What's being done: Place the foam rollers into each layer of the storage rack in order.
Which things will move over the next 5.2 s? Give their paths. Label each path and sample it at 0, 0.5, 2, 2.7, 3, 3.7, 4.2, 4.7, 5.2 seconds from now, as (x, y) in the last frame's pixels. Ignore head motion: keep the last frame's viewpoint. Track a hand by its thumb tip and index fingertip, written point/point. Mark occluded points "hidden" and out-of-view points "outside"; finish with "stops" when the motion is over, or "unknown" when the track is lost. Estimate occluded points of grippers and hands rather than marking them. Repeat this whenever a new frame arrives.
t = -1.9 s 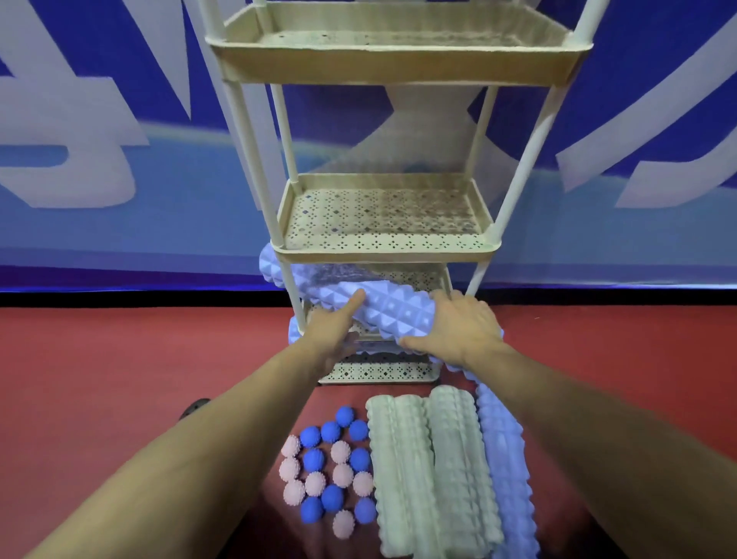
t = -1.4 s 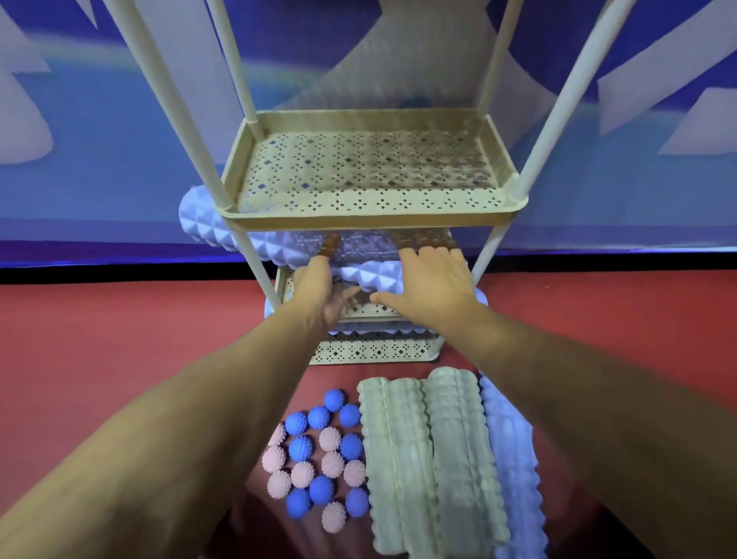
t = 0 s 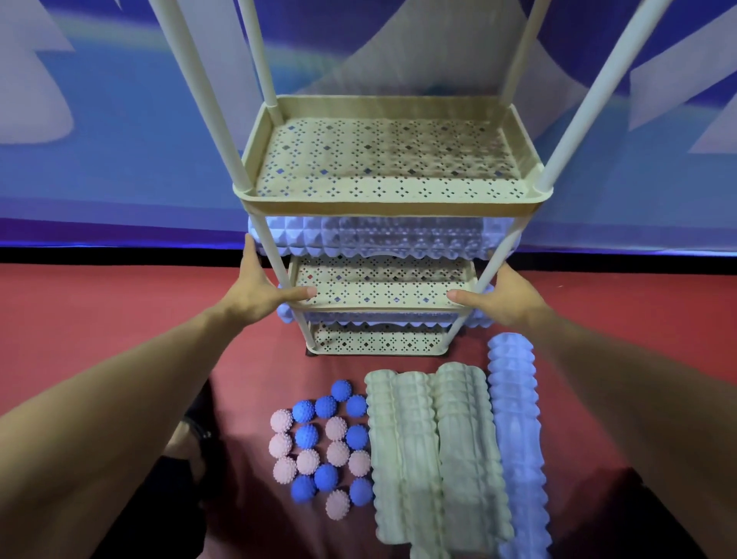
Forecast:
long blue foam roller: (519, 440) (519, 440) (570, 449) (545, 412) (446, 399) (487, 359) (415, 272) (347, 246) (344, 231)
left hand: (319, 293)/(260, 236) (354, 391)/(327, 374) (510, 417)/(483, 388) outside/(429, 362) (334, 552)/(359, 299) (337, 355)/(307, 293) (388, 260)/(378, 277) (348, 232)/(352, 247) (377, 244)/(352, 248)
right hand: (445, 295)/(475, 264) (491, 403)/(518, 414) (561, 446)/(573, 449) outside/(521, 546) (529, 558)/(577, 344) (484, 432)/(543, 340) (394, 310)/(444, 250) (414, 282)/(446, 249) (462, 261)/(511, 241)

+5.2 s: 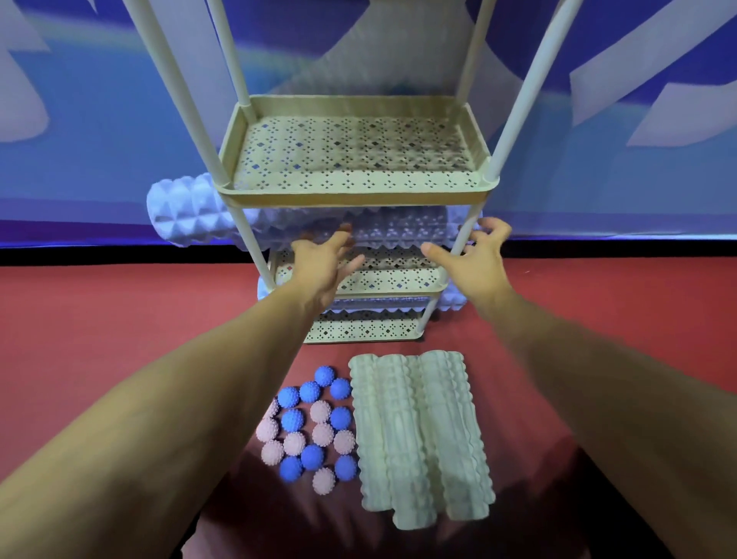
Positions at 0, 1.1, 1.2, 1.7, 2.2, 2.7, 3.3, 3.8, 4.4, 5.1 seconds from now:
long blue foam roller: (319, 221) (314, 219) (313, 220) (359, 223) stops
white foam roller: (451, 432) (451, 432) (451, 432) (451, 432) (451, 432) (451, 432) (451, 432) (445, 431) (443, 430) (340, 307)
white foam roller: (403, 438) (403, 438) (403, 438) (403, 438) (403, 438) (403, 438) (403, 438) (400, 435) (372, 418) (91, 292)
left hand: (349, 232)/(327, 238) (177, 176)/(185, 183) (176, 183)/(180, 183) (233, 212)/(238, 193) (270, 236)/(217, 204) (267, 249)/(225, 239) (400, 423)/(379, 426) (422, 439)/(400, 449) (413, 421)/(395, 413) (41, 329)/(77, 300)
right hand: (427, 245)/(470, 226) (414, 235)/(443, 210) (417, 233)/(448, 201) (452, 229)/(495, 201) (440, 228)/(501, 202) (447, 242)/(498, 229) (429, 432)/(463, 424) (427, 442)/(461, 433) (423, 458)/(427, 418) (162, 395)/(321, 248)

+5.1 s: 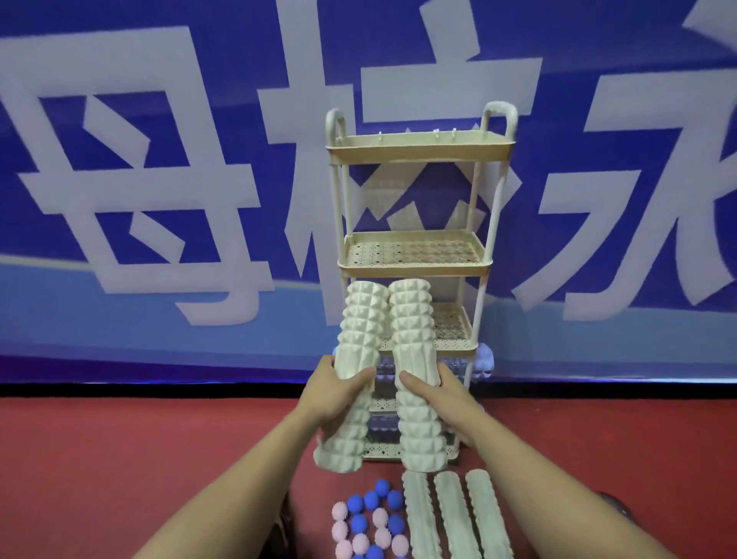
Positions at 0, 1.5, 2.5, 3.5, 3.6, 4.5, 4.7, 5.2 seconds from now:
white foam roller: (417, 371) (409, 314) (410, 304) stops
white foam roller: (355, 373) (390, 365) (405, 347) (408, 325) stops
left hand: (376, 370)/(359, 373) (395, 380)/(392, 358) (405, 361)/(405, 332) (384, 339)/(378, 318) (383, 339)/(377, 319) (413, 459)/(404, 456) (408, 457)/(396, 459) (396, 471)/(387, 465)
right hand: (399, 375)/(409, 363) (403, 327)/(411, 310) (414, 341)/(411, 337) (413, 328)/(419, 318) (418, 329)/(422, 323) (450, 506)/(457, 488) (444, 521)/(448, 507) (440, 538)/(445, 530)

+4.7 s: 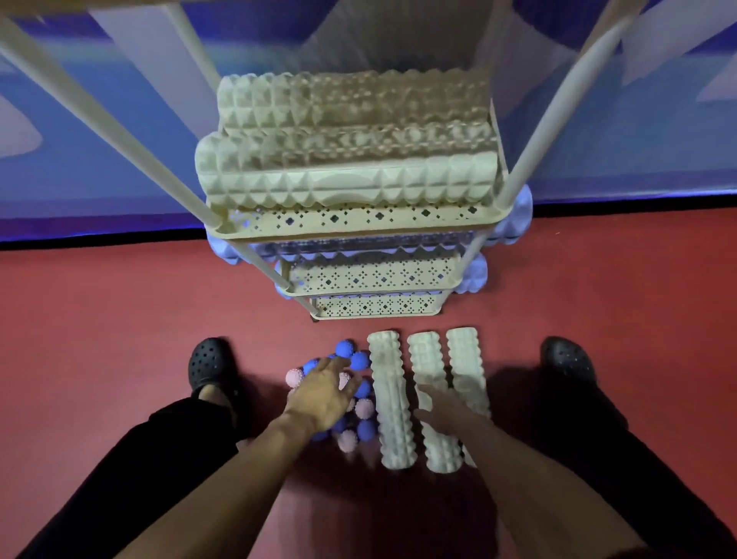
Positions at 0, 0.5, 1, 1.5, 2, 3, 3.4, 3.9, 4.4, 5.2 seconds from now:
white foam roller: (434, 400) (419, 392) (414, 418) (379, 556) outside (334, 132) (326, 87) stops
left hand: (361, 375)/(348, 361) (348, 376)/(338, 359) (364, 376)/(353, 360) (366, 432)/(355, 429) outside/(347, 492) (212, 264)/(183, 192) (210, 258)/(190, 206) (234, 256)/(216, 212) (361, 398)/(341, 361) (401, 396)/(383, 399)
right hand: (412, 413)/(420, 386) (408, 415)/(415, 395) (402, 424)/(404, 416) (378, 426)/(359, 401) (341, 480)/(482, 343) (323, 167)/(367, 86) (418, 128)/(403, 153) (325, 144)/(347, 116) (434, 402)/(440, 363) (429, 413)/(435, 394)

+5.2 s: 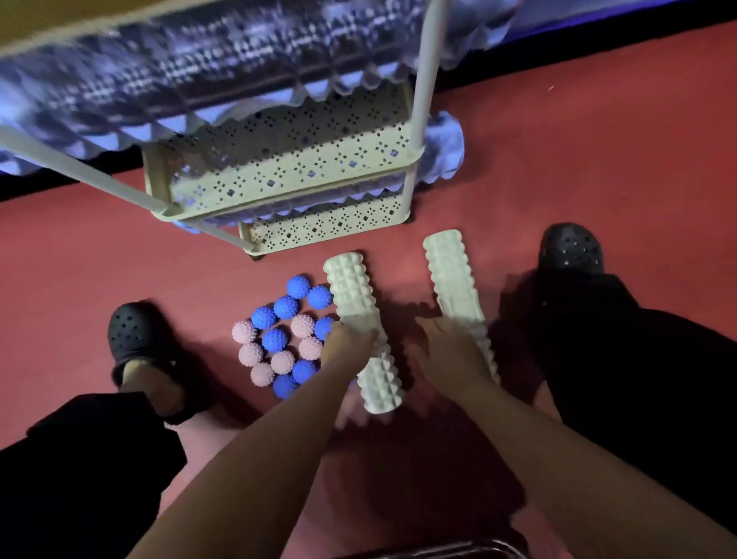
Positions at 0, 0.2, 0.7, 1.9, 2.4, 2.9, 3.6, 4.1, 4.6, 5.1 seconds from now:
white foam roller: (363, 331) (366, 329) (372, 329) outside hidden hidden hidden hidden hidden hidden
white foam roller: (459, 304) (459, 304) (460, 312) (515, 214) hidden hidden hidden hidden hidden hidden
left hand: (377, 331)/(357, 338) (389, 325)/(368, 337) (393, 318)/(359, 332) outside unknown
right hand: (413, 346)/(419, 322) (414, 344)/(418, 320) (435, 310)/(473, 287) (524, 515)/(618, 245) unknown

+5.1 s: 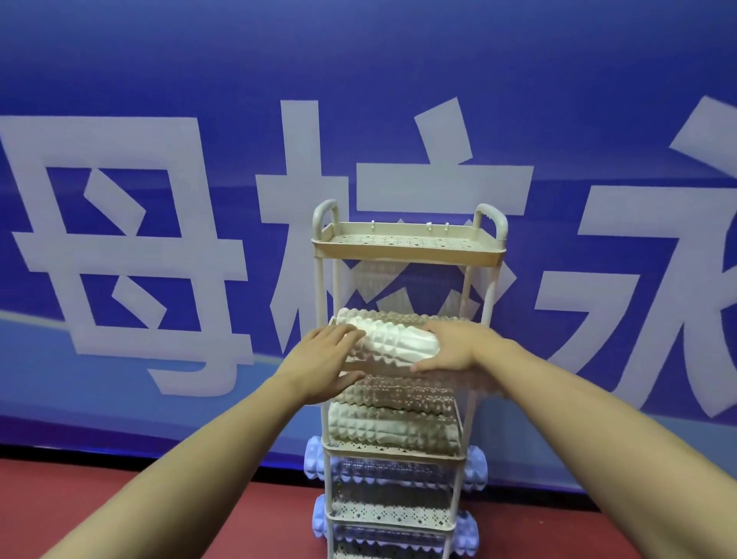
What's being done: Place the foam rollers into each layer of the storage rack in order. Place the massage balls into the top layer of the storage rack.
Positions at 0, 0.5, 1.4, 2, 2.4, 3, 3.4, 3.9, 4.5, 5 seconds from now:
white foam roller: (415, 348) (408, 341) (399, 345) stops
pink spiky massage ball: outside outside outside outside outside outside outside (312, 463) (345, 254) (352, 221)
pink spiky massage ball: outside outside outside outside outside outside outside (400, 464) (422, 262) (409, 225)
left hand: (365, 370)/(362, 329) (350, 366)/(338, 342) (343, 384)/(333, 361) outside outside outside outside (324, 469)/(309, 462) (360, 255)/(343, 243) (363, 222)/(353, 209)
right hand: (408, 369)/(418, 329) (394, 358)/(405, 325) (396, 350)/(396, 329) outside outside outside outside (385, 468)/(400, 452) (406, 265)/(422, 249) (399, 230)/(411, 214)

